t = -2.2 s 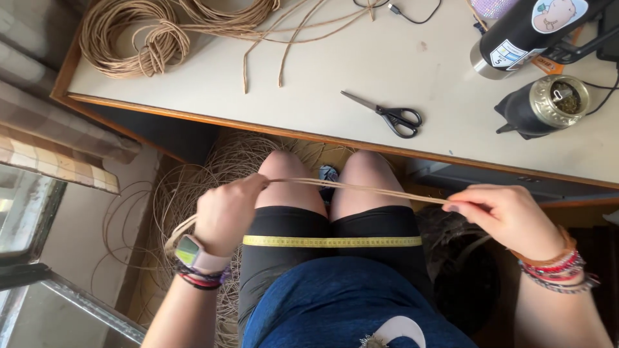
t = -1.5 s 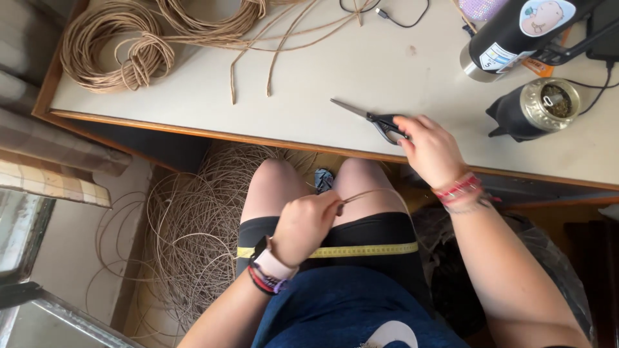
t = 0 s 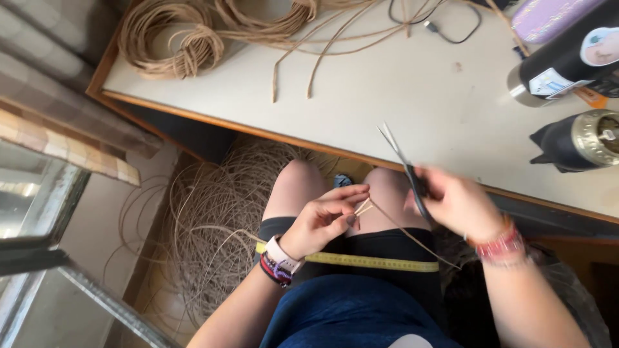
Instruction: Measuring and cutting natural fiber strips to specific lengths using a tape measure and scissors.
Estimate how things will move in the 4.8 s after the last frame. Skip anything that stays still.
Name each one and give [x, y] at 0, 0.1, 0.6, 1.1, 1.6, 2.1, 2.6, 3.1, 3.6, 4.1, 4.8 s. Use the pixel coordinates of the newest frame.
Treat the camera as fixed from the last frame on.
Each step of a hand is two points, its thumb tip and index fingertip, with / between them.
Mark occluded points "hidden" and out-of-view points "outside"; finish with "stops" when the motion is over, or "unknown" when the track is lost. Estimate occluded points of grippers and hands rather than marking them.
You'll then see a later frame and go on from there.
black-handled scissors: [410, 174] [420, 153] [424, 130] stops
bunch of tan fiber strips: [356, 213] [361, 211] [370, 172] [386, 179] [353, 186] [384, 220] [393, 231] [381, 216] [382, 199] [389, 199] [382, 195]
left hand: [354, 219]/[358, 227] [358, 218]/[364, 227] [368, 178]/[379, 182] [385, 186]/[394, 185] [269, 153]/[282, 147] [345, 225]/[349, 226] [373, 244]/[369, 215] [330, 205]/[342, 191] [286, 192]/[280, 198] [278, 205]/[295, 193] [278, 191]/[274, 191]
right hand: [404, 202]/[410, 174] [432, 169]/[436, 144] [392, 185]/[374, 186] [376, 196]/[367, 211] [445, 230]/[453, 251] [443, 236]/[448, 245] [403, 241]/[394, 238] [440, 228]/[431, 229] [492, 224]/[498, 238] [500, 222]/[502, 237] [501, 225]/[507, 238]

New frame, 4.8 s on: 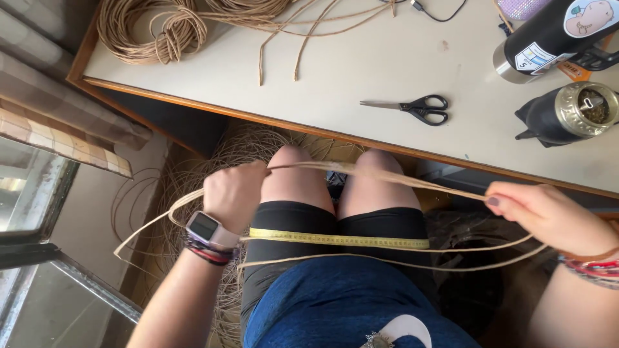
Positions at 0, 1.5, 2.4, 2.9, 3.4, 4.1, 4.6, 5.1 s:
black-handled scissors: [412, 107] [412, 107] [412, 107] [412, 107] [412, 107] [412, 107] [408, 107] [388, 208]
bunch of tan fiber strips: [372, 174] [390, 211] [374, 182] [382, 186] [389, 204] [397, 202] [343, 178] [333, 166]
left hand: [268, 175]/[264, 175] [389, 220]/[381, 206] [274, 187]/[283, 187] [309, 191]/[313, 195] [370, 206]/[370, 203] [398, 221]/[399, 190] [345, 182]/[350, 184] [331, 172]/[337, 188]
right hand: [489, 199]/[495, 212] [404, 214]/[409, 219] [472, 197]/[471, 206] [454, 201]/[450, 208] [412, 205]/[397, 198] [408, 207]/[395, 207] [431, 113]/[420, 93] [392, 212]/[377, 220]

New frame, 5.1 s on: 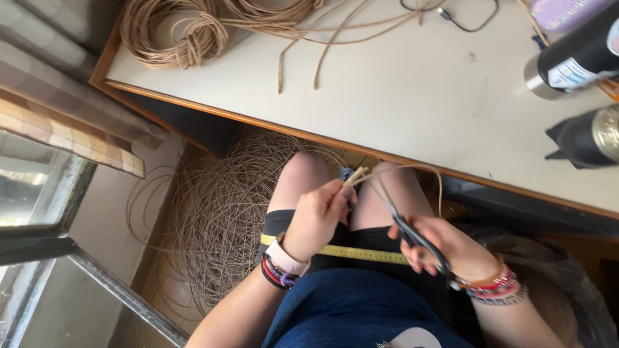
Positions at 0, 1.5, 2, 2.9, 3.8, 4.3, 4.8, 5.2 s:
black-handled scissors: [406, 230] [440, 126] stops
bunch of tan fiber strips: [350, 182] [363, 167] [370, 168] [396, 227] [389, 204] [403, 227] [405, 235] [395, 202]
left hand: [348, 188]/[353, 204] [366, 173]/[382, 168] [373, 172]/[389, 186] [395, 242]/[387, 229] [294, 204]/[303, 193] [372, 221]/[358, 230] [406, 251]/[393, 228] [312, 212]/[306, 205]
right hand: [409, 231]/[393, 237] [391, 202]/[376, 214] [387, 196]/[376, 189] [406, 235]/[414, 245] [476, 226]/[491, 235] [442, 236]/[439, 241] [413, 241]/[425, 245] [485, 241]/[497, 253]

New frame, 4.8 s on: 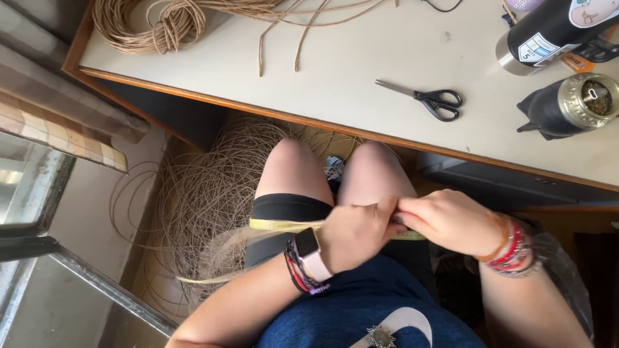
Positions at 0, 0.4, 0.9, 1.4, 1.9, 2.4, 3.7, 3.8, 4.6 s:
bunch of tan fiber strips: [395, 211] [385, 180] [382, 188] [397, 195] [395, 204] [393, 201] [392, 200] [395, 199] [363, 180]
left hand: [396, 226]/[384, 205] [304, 194]/[297, 189] [278, 186]/[282, 191] [328, 198]/[324, 206] [370, 205]/[354, 210] [394, 215]/[378, 205] [392, 220]/[376, 202] [375, 205]/[370, 199] [278, 185]/[276, 187]
right hand: [403, 217]/[414, 220] [470, 213]/[482, 224] [478, 209]/[490, 218] [460, 208]/[477, 217] [427, 210]/[438, 215] [404, 204]/[400, 205] [405, 208]/[421, 211] [419, 202]/[430, 206] [442, 190]/[448, 198]

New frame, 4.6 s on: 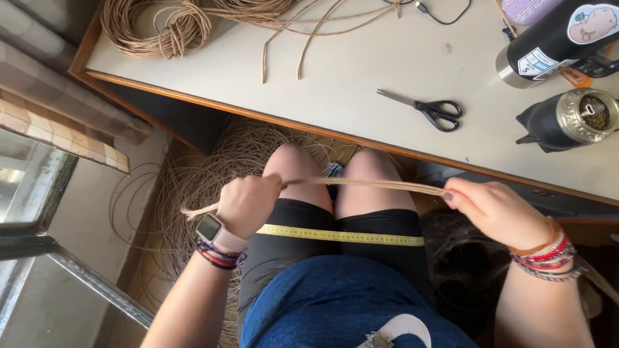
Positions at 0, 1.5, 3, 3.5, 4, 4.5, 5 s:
black-handled scissors: [427, 108] [424, 115] [445, 92] stops
yellow tape measure: [336, 236] [336, 236] [336, 236] [336, 236] [333, 228] [375, 226] [373, 233]
bunch of tan fiber strips: [366, 184] [328, 164] [342, 179] [213, 195] hidden hidden hidden
single tan fiber strand: hidden hidden [382, 202] [339, 206] [322, 215] [381, 215] [359, 223]
left hand: [281, 187]/[279, 189] [320, 173]/[327, 187] [331, 189]/[340, 206] [266, 183]/[245, 152] [311, 237]/[306, 234] [345, 225]/[344, 227] [344, 241]/[344, 237]
right hand: [445, 195]/[451, 203] [433, 136]/[430, 112] [377, 177]/[366, 166] [363, 217]/[362, 219] [344, 224]/[338, 222] [392, 212]/[391, 214] [382, 228]/[374, 229]

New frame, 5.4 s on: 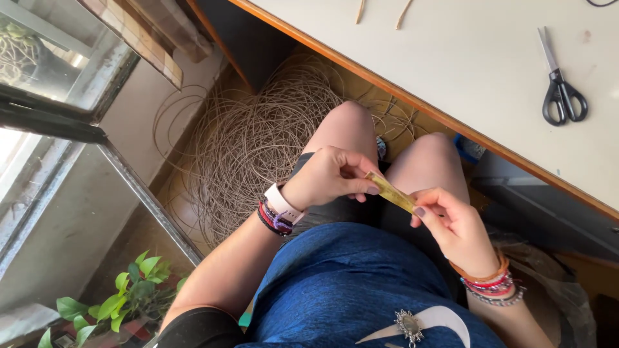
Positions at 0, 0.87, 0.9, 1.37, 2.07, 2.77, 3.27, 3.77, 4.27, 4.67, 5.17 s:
yellow tape measure: [393, 194] [372, 189] [371, 189] [406, 222] [402, 234] [416, 223] [448, 239] [434, 232] [428, 231] [404, 220] [404, 220]
single tan fiber strand: [393, 191] [376, 185] [375, 184] [413, 219] [405, 229] [417, 219] [453, 238] [449, 234] [447, 236] [483, 238] [447, 176]
left hand: [378, 193]/[381, 179] [294, 132]/[296, 126] [293, 134]/[294, 120] [400, 213]/[392, 219] [412, 224]/[409, 205] [344, 189]/[342, 190] [441, 232]/[430, 234] [407, 217]/[400, 221] [398, 216]/[392, 218] [482, 240]/[480, 235] [434, 132]/[445, 139]
right hand: [417, 209]/[414, 208] [466, 240]/[456, 247] [464, 239]/[453, 245] [434, 228]/[425, 231] [444, 242]/[435, 244] [499, 257]/[490, 253] [480, 250]/[470, 244] [503, 258]/[494, 256] [498, 266]/[493, 261] [490, 243]/[487, 239] [455, 190]/[448, 204]

